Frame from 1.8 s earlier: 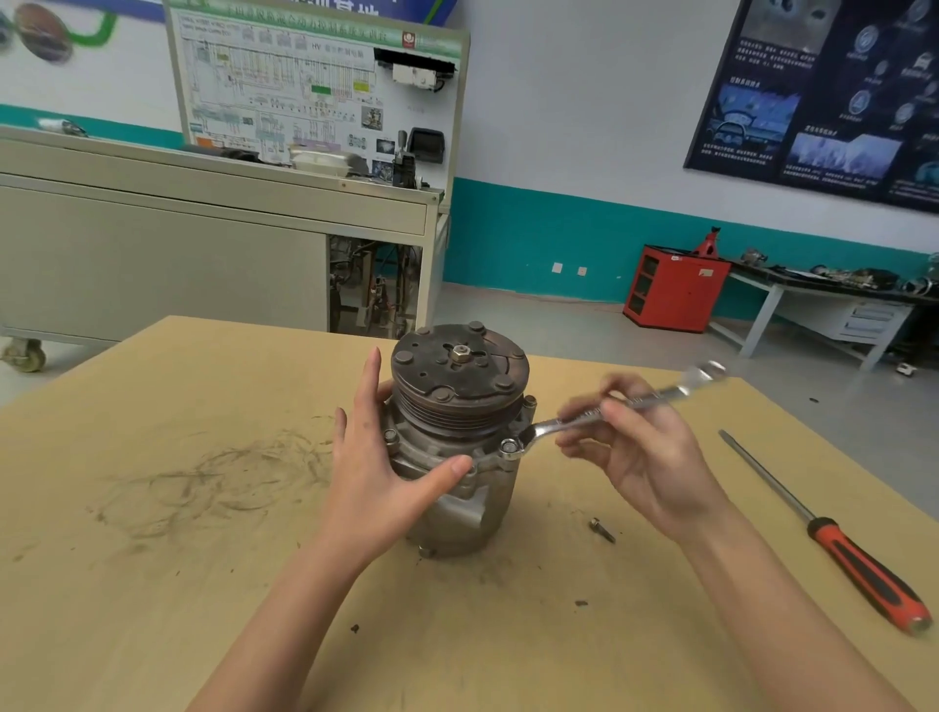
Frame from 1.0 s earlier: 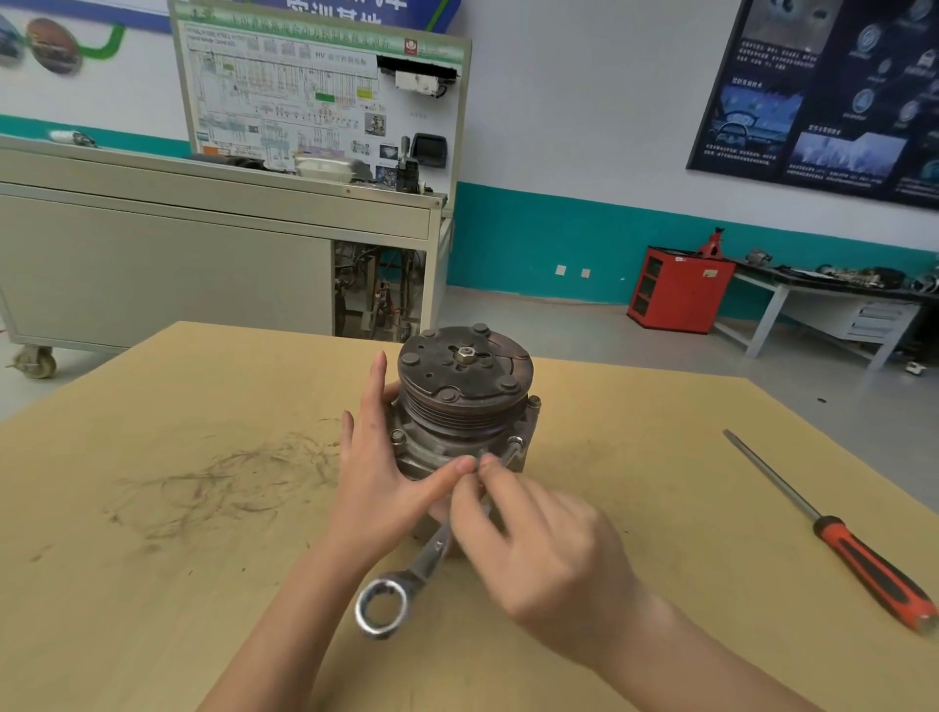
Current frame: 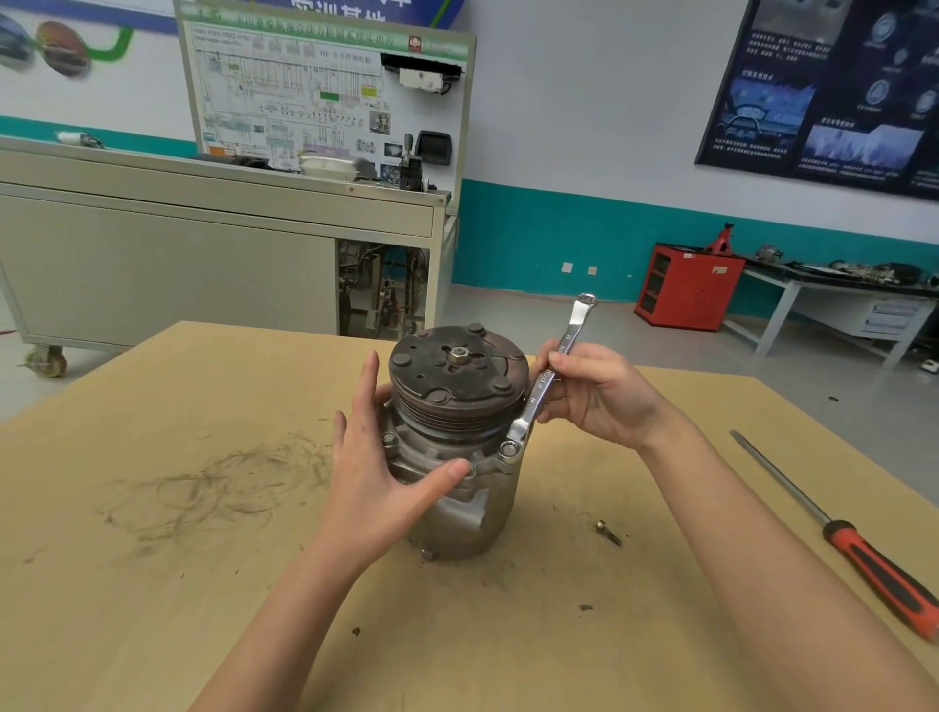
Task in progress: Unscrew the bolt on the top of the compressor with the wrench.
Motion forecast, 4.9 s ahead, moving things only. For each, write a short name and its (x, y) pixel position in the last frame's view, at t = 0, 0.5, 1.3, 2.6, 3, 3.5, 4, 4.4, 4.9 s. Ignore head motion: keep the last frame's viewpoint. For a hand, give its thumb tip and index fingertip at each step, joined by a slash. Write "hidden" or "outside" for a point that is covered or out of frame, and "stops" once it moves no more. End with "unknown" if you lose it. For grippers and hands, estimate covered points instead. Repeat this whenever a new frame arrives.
silver double-ended ring wrench: (547, 377) (502, 519) (578, 541) (498, 536) (429, 544) (636, 441) (575, 364) (462, 534) (475, 560)
left hand: (482, 467)/(382, 340) (482, 462)/(380, 340) (479, 461)/(385, 344) (475, 460)/(388, 341) (475, 460)/(384, 341) (468, 451)/(378, 342) (470, 452)/(384, 345) (475, 456)/(382, 341) (479, 461)/(389, 345)
right hand: (540, 357)/(531, 367) (494, 462)/(507, 450) (518, 483)/(497, 489) (485, 480)/(502, 468) (439, 487)/(465, 497) (613, 434)/(596, 431) (582, 336)/(565, 350) (467, 467)/(477, 450) (457, 502)/(472, 485)

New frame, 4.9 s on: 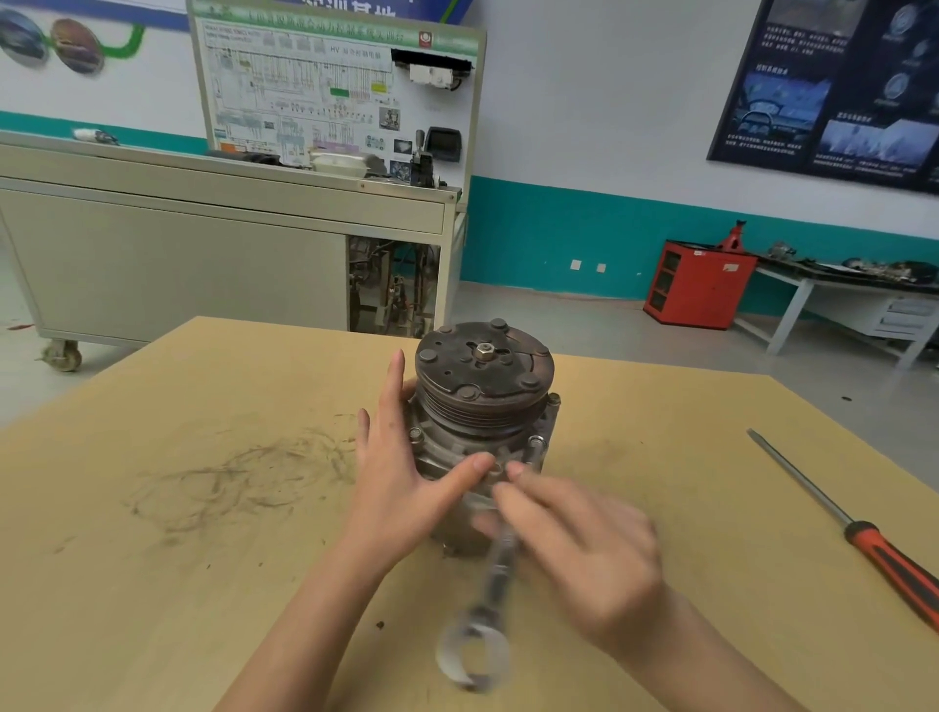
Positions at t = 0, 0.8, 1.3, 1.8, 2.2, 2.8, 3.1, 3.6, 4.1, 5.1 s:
silver double-ended ring wrench: (505, 555) (674, 345) (461, 534) (458, 523) (575, 566) (581, 370) (611, 376) (518, 530) (483, 537) (564, 510)
left hand: (506, 457)/(414, 340) (517, 481)/(394, 341) (512, 472)/(406, 349) (505, 466)/(409, 347) (523, 476)/(399, 345) (516, 472)/(399, 346) (515, 472)/(398, 347) (522, 471)/(399, 349) (517, 470)/(401, 351) (527, 467)/(392, 349)
right hand: (486, 497)/(499, 480) (654, 319)/(621, 350) (459, 487)/(487, 476) (451, 475)/(482, 469) (536, 499)/(527, 491) (573, 352)/(560, 374) (620, 352)/(598, 371) (500, 462)/(521, 451) (474, 480)/(500, 472) (521, 454)/(544, 436)

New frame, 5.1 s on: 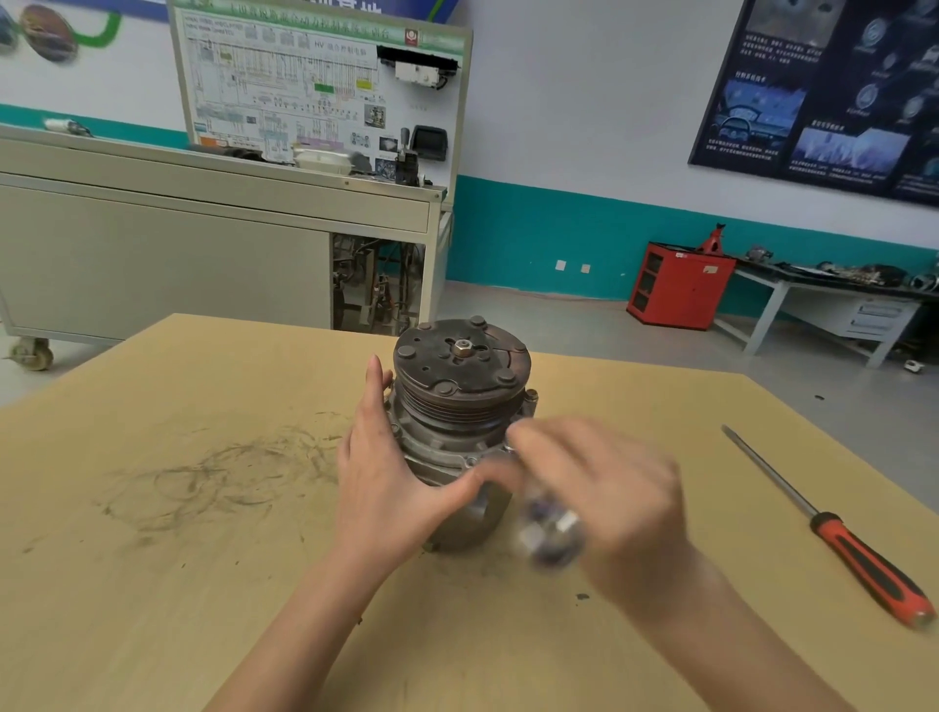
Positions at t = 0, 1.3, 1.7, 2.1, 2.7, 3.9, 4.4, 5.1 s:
silver double-ended ring wrench: (537, 502) (599, 392) (628, 313) (498, 520) (630, 483) (450, 560) (546, 375) (399, 532)
left hand: (502, 461)/(370, 345) (486, 462)/(369, 335) (473, 464)/(367, 332) (480, 459)/(363, 330) (473, 460)/(363, 330) (484, 460)/(365, 331) (478, 463)/(366, 333) (477, 450)/(368, 330)
right hand: (495, 448)/(518, 430) (579, 385)/(554, 393) (620, 292)/(589, 325) (467, 448)/(496, 425) (567, 442)/(530, 457) (445, 492)/(463, 475) (542, 356)/(533, 354) (419, 482)/(435, 477)

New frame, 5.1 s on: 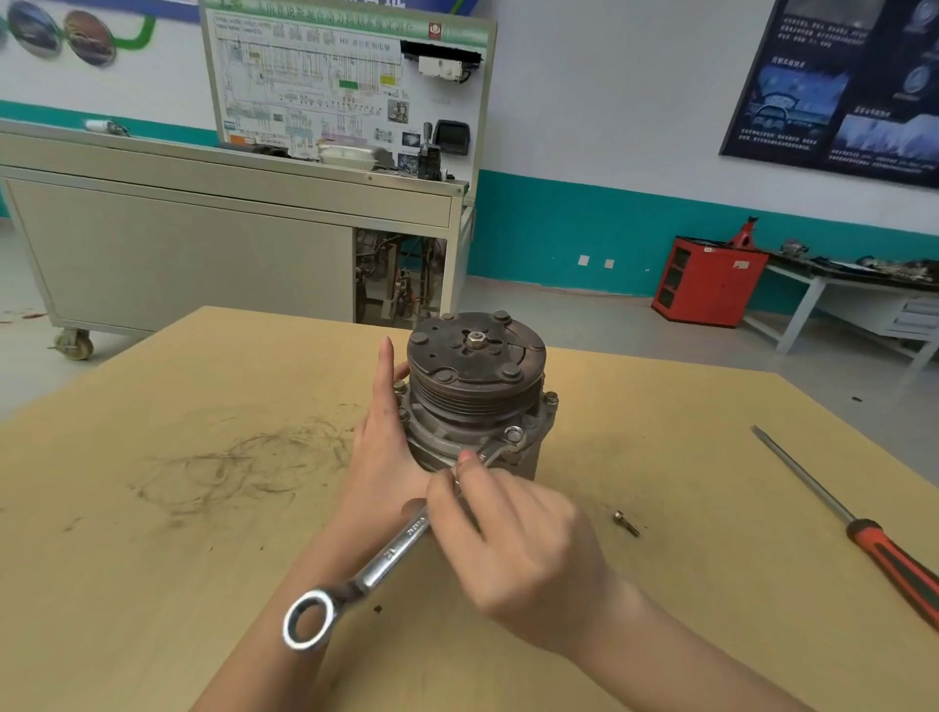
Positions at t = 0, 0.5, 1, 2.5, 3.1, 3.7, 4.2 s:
silver double-ended ring wrench: (420, 524) (565, 376) (462, 522) (646, 417) (481, 538) (693, 352) (482, 554)
right hand: (440, 476)/(456, 471) (571, 357)/(551, 352) (469, 463)/(487, 458) (612, 393)/(593, 403) (479, 478)/(497, 460) (662, 329)/(623, 352) (477, 484)/(496, 464)

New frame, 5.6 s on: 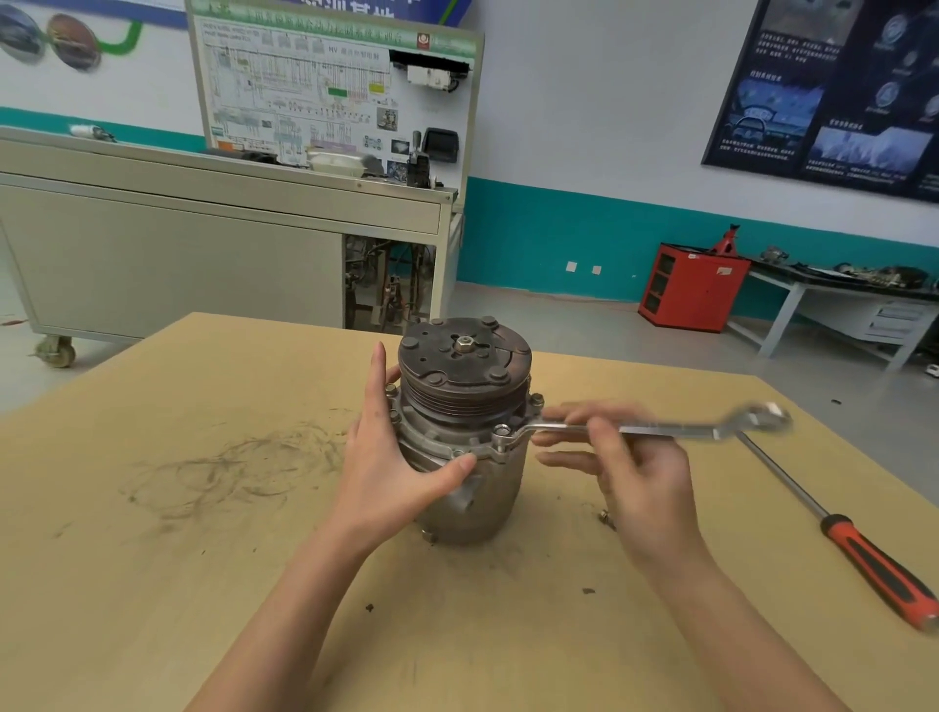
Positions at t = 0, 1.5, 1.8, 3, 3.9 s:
silver double-ended ring wrench: (634, 430) (638, 383) (552, 543) (485, 563) (648, 363)
right hand: (582, 402)/(561, 416) (586, 353)/(530, 373) (491, 464)/(507, 440) (484, 511)/(495, 477) (609, 361)/(582, 369)

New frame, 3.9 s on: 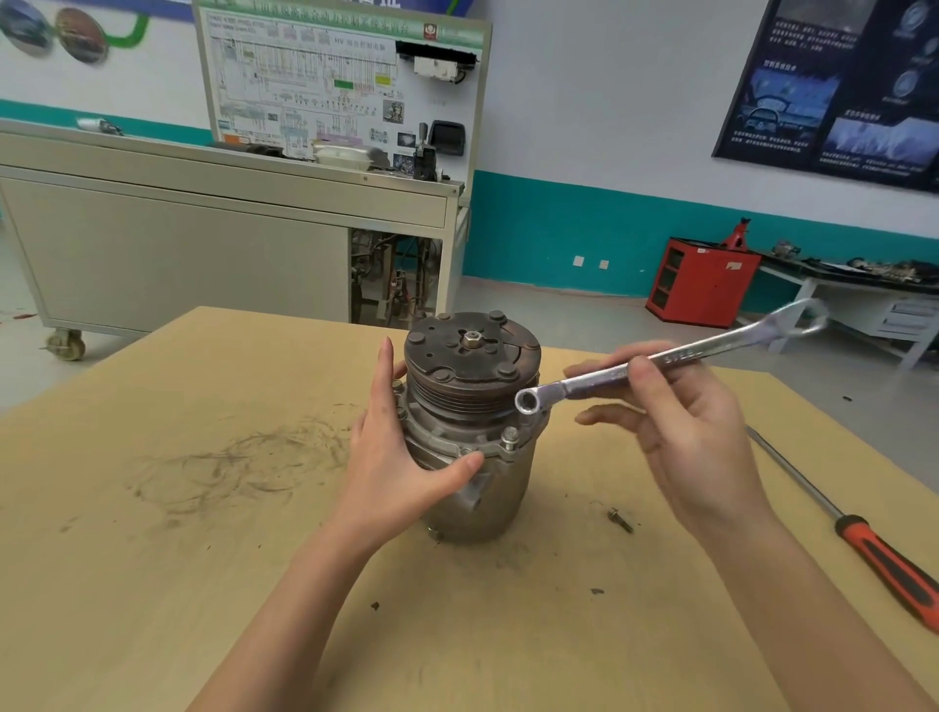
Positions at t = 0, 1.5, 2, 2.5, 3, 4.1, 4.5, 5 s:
silver double-ended ring wrench: (663, 360) (457, 532) (624, 402) (647, 341) (453, 519) (608, 368) (639, 352) (560, 381)
right hand: (622, 358)/(594, 366) (485, 471)/(482, 460) (585, 404)/(561, 401) (586, 345)/(565, 360) (493, 463)/(487, 450) (597, 352)/(563, 368) (602, 361)/(582, 379) (538, 387)/(542, 377)

